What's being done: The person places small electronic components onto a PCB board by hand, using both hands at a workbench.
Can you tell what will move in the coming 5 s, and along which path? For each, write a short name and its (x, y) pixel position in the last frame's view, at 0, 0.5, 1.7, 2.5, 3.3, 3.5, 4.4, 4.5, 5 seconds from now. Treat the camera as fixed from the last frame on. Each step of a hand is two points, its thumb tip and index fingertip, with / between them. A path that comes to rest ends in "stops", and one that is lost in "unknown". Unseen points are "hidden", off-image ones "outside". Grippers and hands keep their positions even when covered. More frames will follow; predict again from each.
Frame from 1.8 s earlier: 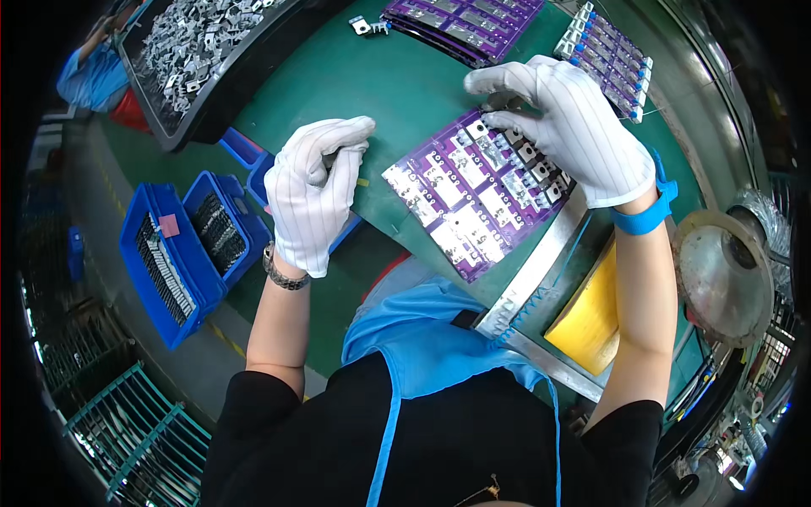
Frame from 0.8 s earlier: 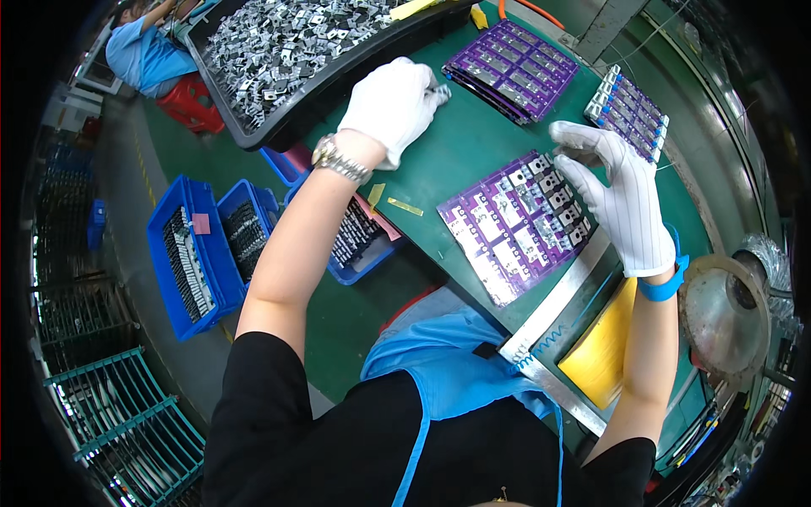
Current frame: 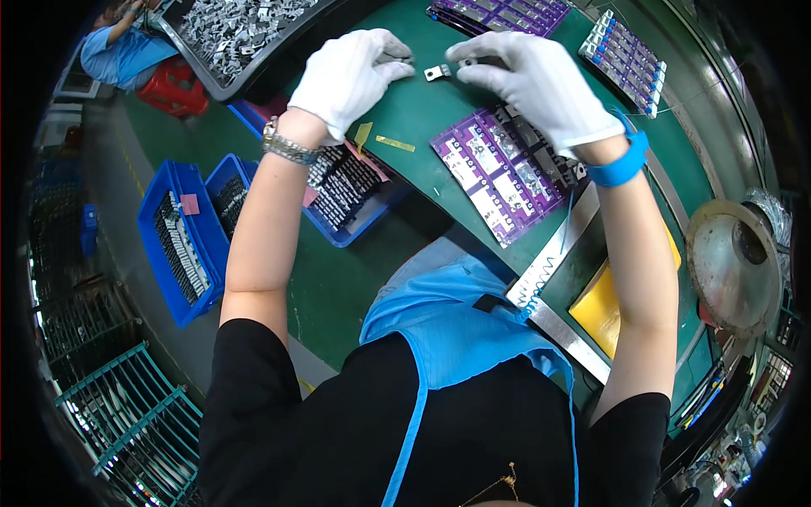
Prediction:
small black transistor with metal tab: (466, 63) (525, 115) (521, 119) (523, 117) (503, 105) (519, 102) (588, 97) stops
left hand: (400, 68)/(396, 53) (437, 85)/(451, 58) (449, 114)/(458, 94) (437, 120)/(447, 101) (445, 114)/(446, 85) (452, 112)/(460, 89) (504, 125)/(509, 87) (507, 126)/(512, 88) (497, 116)/(503, 89)
right hand: (464, 74)/(457, 58) (533, 125)/(533, 113) (531, 120)/(536, 112) (523, 127)/(549, 116) (516, 113)/(495, 84) (517, 104)/(504, 73) (593, 107)/(576, 64) (594, 108)/(581, 69) (589, 108)/(581, 77)

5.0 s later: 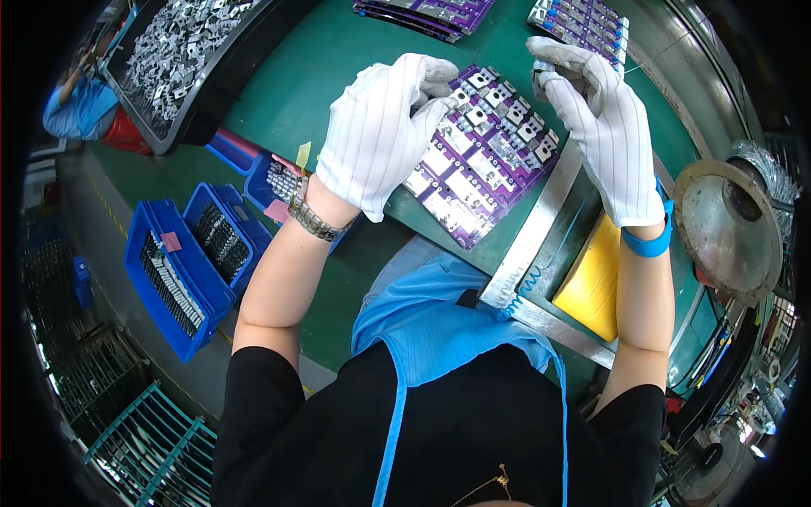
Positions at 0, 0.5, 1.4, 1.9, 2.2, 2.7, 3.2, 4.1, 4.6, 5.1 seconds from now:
small black transistor with metal tab: (544, 68) (546, 71) (526, 83) (523, 82) (519, 82) (529, 92) (495, 97) (551, 99) (523, 99) (497, 101)
left hand: (446, 105)/(448, 74) (478, 133)/(464, 106) (474, 127)/(452, 114) (480, 131)/(457, 115) (478, 127)/(452, 115) (467, 129)/(453, 99) (471, 94)/(478, 72) (474, 106)/(466, 66) (467, 132)/(457, 109) (471, 130)/(460, 107)
right hand: (547, 81)/(534, 47) (557, 74)/(542, 42) (531, 89)/(529, 74) (531, 88)/(526, 73) (528, 91)/(523, 73) (537, 95)/(521, 70) (495, 132)/(506, 90) (562, 103)/(555, 95) (560, 119)/(528, 90) (543, 119)/(500, 100)

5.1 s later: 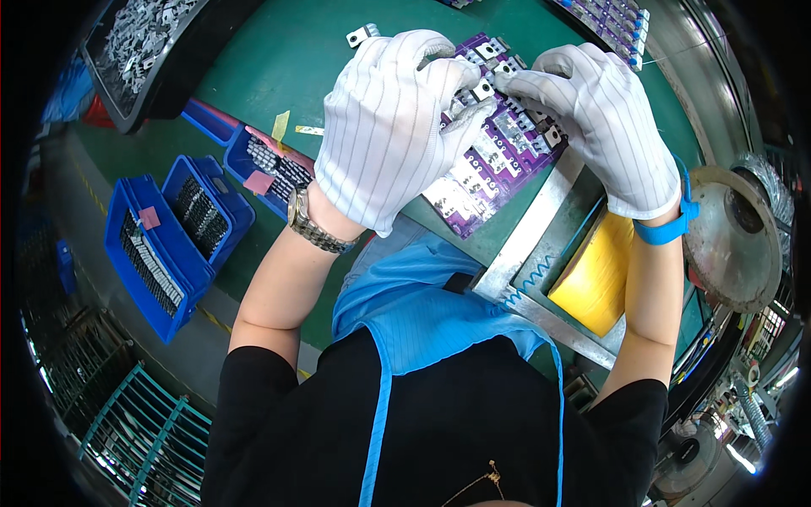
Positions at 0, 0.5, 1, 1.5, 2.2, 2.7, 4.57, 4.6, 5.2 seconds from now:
left hand: (473, 105)/(464, 79) (469, 106)/(462, 82) (466, 108)/(461, 82) (461, 105)/(459, 81) (463, 104)/(461, 81) (473, 109)/(495, 62) (441, 104)/(474, 66) (439, 110)/(474, 75) (419, 102)/(442, 54)
right hand: (552, 100)/(507, 75) (553, 106)/(514, 80) (549, 106)/(513, 80) (534, 104)/(515, 84) (531, 101)/(519, 81) (558, 110)/(544, 89) (544, 128)/(511, 96) (542, 128)/(504, 98) (536, 126)/(492, 93)

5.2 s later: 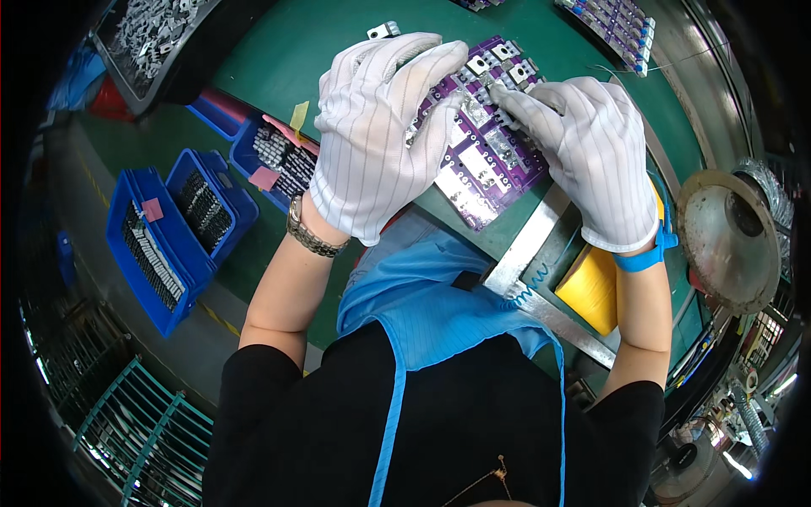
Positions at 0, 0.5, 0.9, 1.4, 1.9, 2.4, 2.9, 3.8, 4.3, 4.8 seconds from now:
left hand: (436, 99)/(461, 53) (437, 98)/(461, 57) (436, 96)/(458, 60) (447, 101)/(459, 31) (447, 105)/(471, 37) (445, 109)/(472, 41) (440, 110)/(471, 44) (443, 109)/(468, 35) (444, 109)/(473, 38) (442, 86)/(444, 21)
right hand: (547, 127)/(506, 93) (548, 125)/(507, 86) (542, 136)/(504, 101) (539, 86)/(520, 64) (524, 92)/(491, 68) (526, 96)/(491, 68) (505, 99)/(491, 71) (518, 56)/(482, 37) (500, 56)/(487, 36) (508, 51)/(484, 37)

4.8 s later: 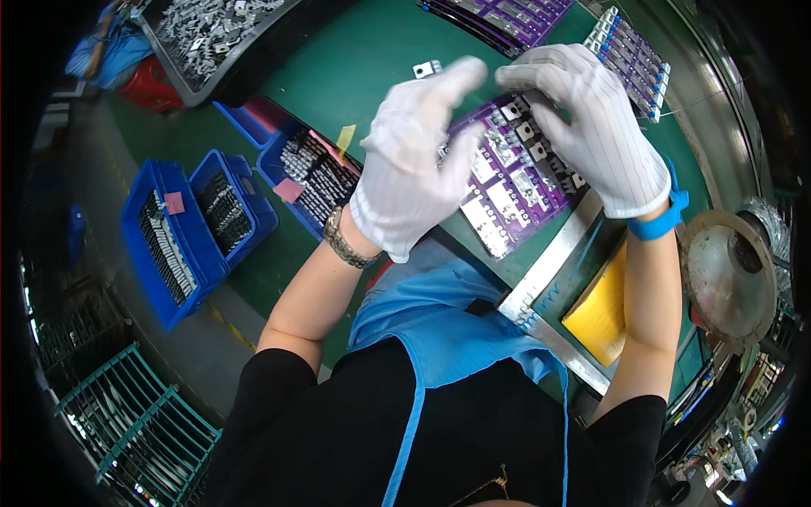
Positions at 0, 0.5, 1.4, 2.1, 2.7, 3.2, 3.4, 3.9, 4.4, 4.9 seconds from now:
small black transistor with metal tab: (427, 68) (443, 69) (541, 146) (563, 161) (551, 175) (552, 175) (552, 175) (550, 174) hidden hidden
left hand: (474, 127)/(482, 68) (428, 73)/(436, 30) (521, 160)/(515, 83) (454, 121)/(435, 59) (384, 117)/(383, 89) (391, 120)/(389, 89) (390, 120)/(388, 90) (389, 124)/(387, 93) (381, 125)/(394, 90) (385, 131)/(394, 97)
right hand: (534, 97)/(514, 83) (564, 113)/(558, 77) (571, 179)/(560, 142) (571, 184)/(564, 151) (583, 193)/(547, 171) (575, 189)/(549, 175) (580, 190)/(549, 174) (585, 189)/(548, 171) (586, 190)/(548, 170) (566, 188)/(555, 169)

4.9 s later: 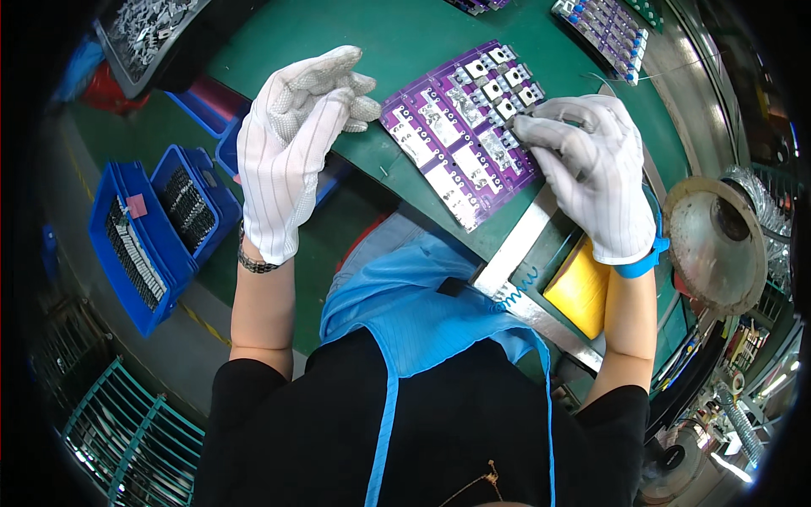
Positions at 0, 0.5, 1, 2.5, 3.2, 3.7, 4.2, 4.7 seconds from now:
handful of small transistors: hidden hidden hidden hidden hidden outside (386, 24) (377, 23)
left hand: (334, 94)/(345, 57) (329, 89)/(338, 53) (315, 92)/(328, 48) outside outside outside outside outside
right hand: (541, 149)/(528, 128) (537, 157)/(522, 130) (560, 113)/(530, 83) (571, 126)/(560, 89) (611, 139)/(605, 112) (582, 101)/(568, 71) (457, 39)/(455, 14) (439, 41)/(454, 34)

